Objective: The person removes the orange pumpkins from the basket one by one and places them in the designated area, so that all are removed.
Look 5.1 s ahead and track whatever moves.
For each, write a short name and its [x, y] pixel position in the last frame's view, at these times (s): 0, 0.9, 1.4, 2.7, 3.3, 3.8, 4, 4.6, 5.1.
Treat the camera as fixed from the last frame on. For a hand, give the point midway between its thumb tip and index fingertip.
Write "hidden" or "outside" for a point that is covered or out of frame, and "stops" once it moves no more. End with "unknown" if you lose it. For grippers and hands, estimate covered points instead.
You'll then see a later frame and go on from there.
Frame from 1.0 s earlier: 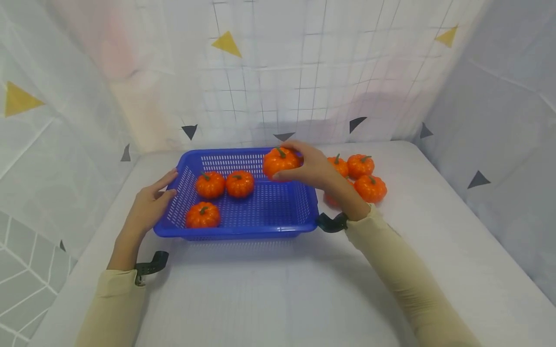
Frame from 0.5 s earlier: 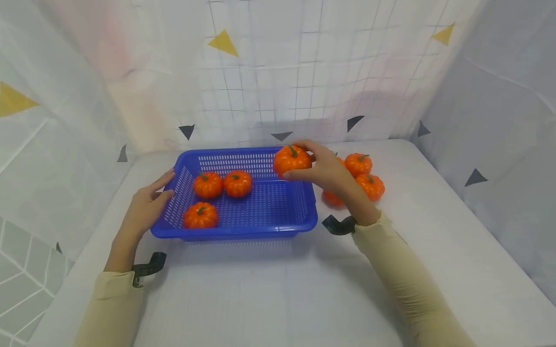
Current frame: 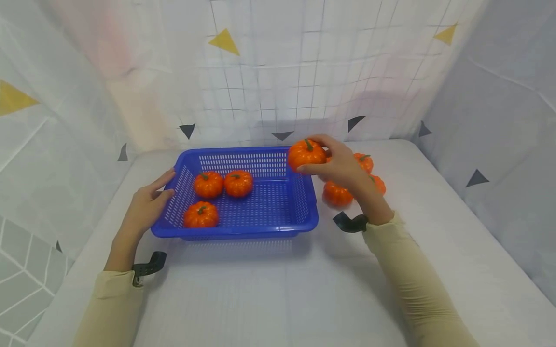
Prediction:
small orange pumpkin: [307, 157] [342, 148] [356, 147] [383, 146] [387, 151] [387, 155] [387, 157] [386, 164] [386, 164]
right hand: [308, 154] [345, 142] [358, 141] [387, 140] [392, 145] [393, 150] [395, 152] [395, 160] [395, 159]

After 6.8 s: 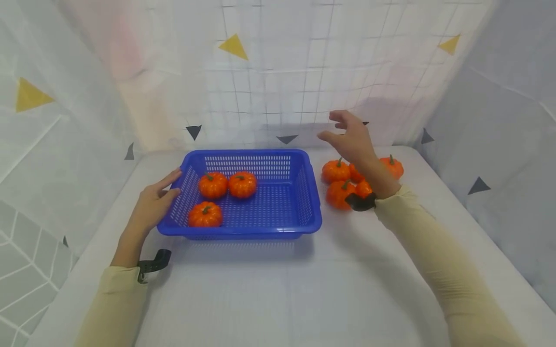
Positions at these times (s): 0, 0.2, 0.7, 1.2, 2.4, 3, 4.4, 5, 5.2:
small orange pumpkin: [242, 185] [242, 185] [242, 185] [242, 185] [242, 185] [241, 186] [241, 184] [242, 173] [243, 170]
right hand: [331, 123] [315, 125] [279, 137] [256, 151] [244, 175] [245, 182] [244, 181] [245, 169] [246, 167]

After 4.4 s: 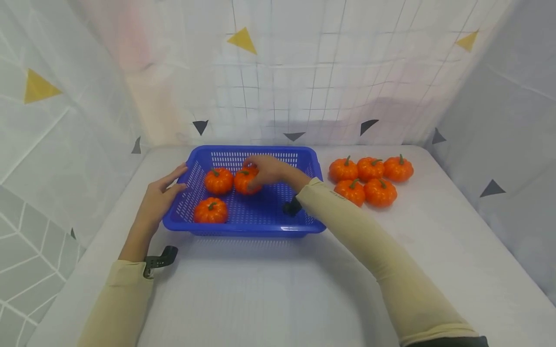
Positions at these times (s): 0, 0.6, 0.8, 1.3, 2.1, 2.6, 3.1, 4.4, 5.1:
small orange pumpkin: [248, 181] [248, 170] [250, 167] [258, 166] [282, 163] [305, 161] [333, 156] [372, 164] [397, 166]
right hand: [251, 178] [252, 166] [252, 164] [260, 163] [285, 158] [309, 156] [336, 150] [376, 157] [402, 156]

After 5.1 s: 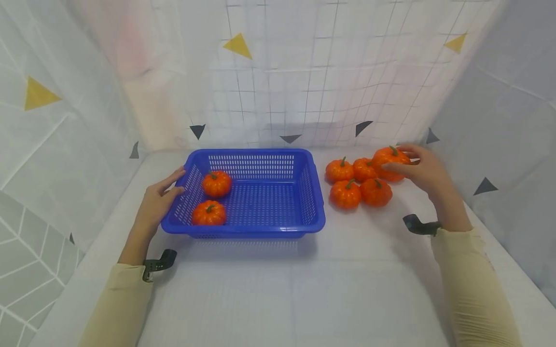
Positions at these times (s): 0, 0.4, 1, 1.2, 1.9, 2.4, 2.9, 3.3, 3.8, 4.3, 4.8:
small orange pumpkin: [391, 165] [398, 168] [404, 174] [406, 178] [404, 188] stops
right hand: [396, 155] [406, 161] [412, 169] [414, 172] [412, 183] [410, 187] [408, 185] [413, 175] [398, 159] [368, 151] [336, 147]

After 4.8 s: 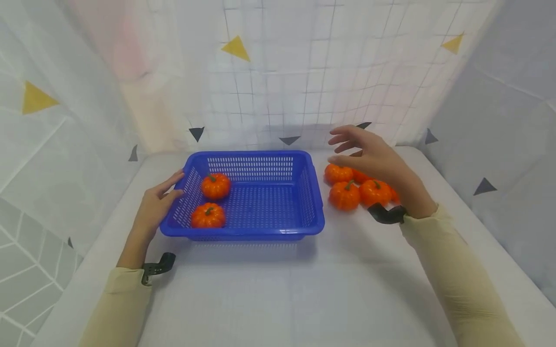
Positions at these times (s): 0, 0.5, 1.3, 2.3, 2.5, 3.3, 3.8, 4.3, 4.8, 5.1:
right hand: [334, 148] [304, 144] [259, 166] [225, 190] [221, 194] [214, 203] [215, 212] [213, 216] [215, 214] [215, 207]

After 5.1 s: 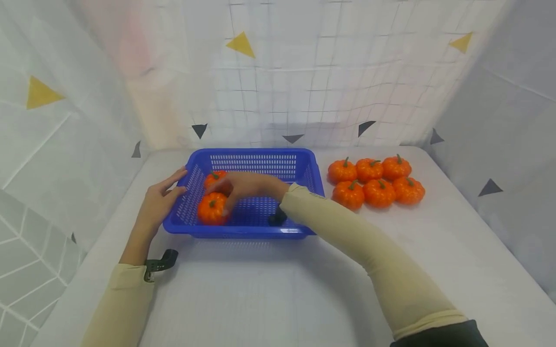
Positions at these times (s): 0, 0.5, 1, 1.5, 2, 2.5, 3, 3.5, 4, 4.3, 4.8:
small orange pumpkin: [214, 209] [215, 199] [219, 188] [221, 177] [232, 175] [256, 172] [277, 174] [305, 177] [324, 184] [333, 186] [348, 196]
right hand: [217, 204] [220, 193] [225, 183] [227, 171] [239, 171] [261, 168] [286, 168] [314, 171] [333, 178] [343, 180] [360, 191]

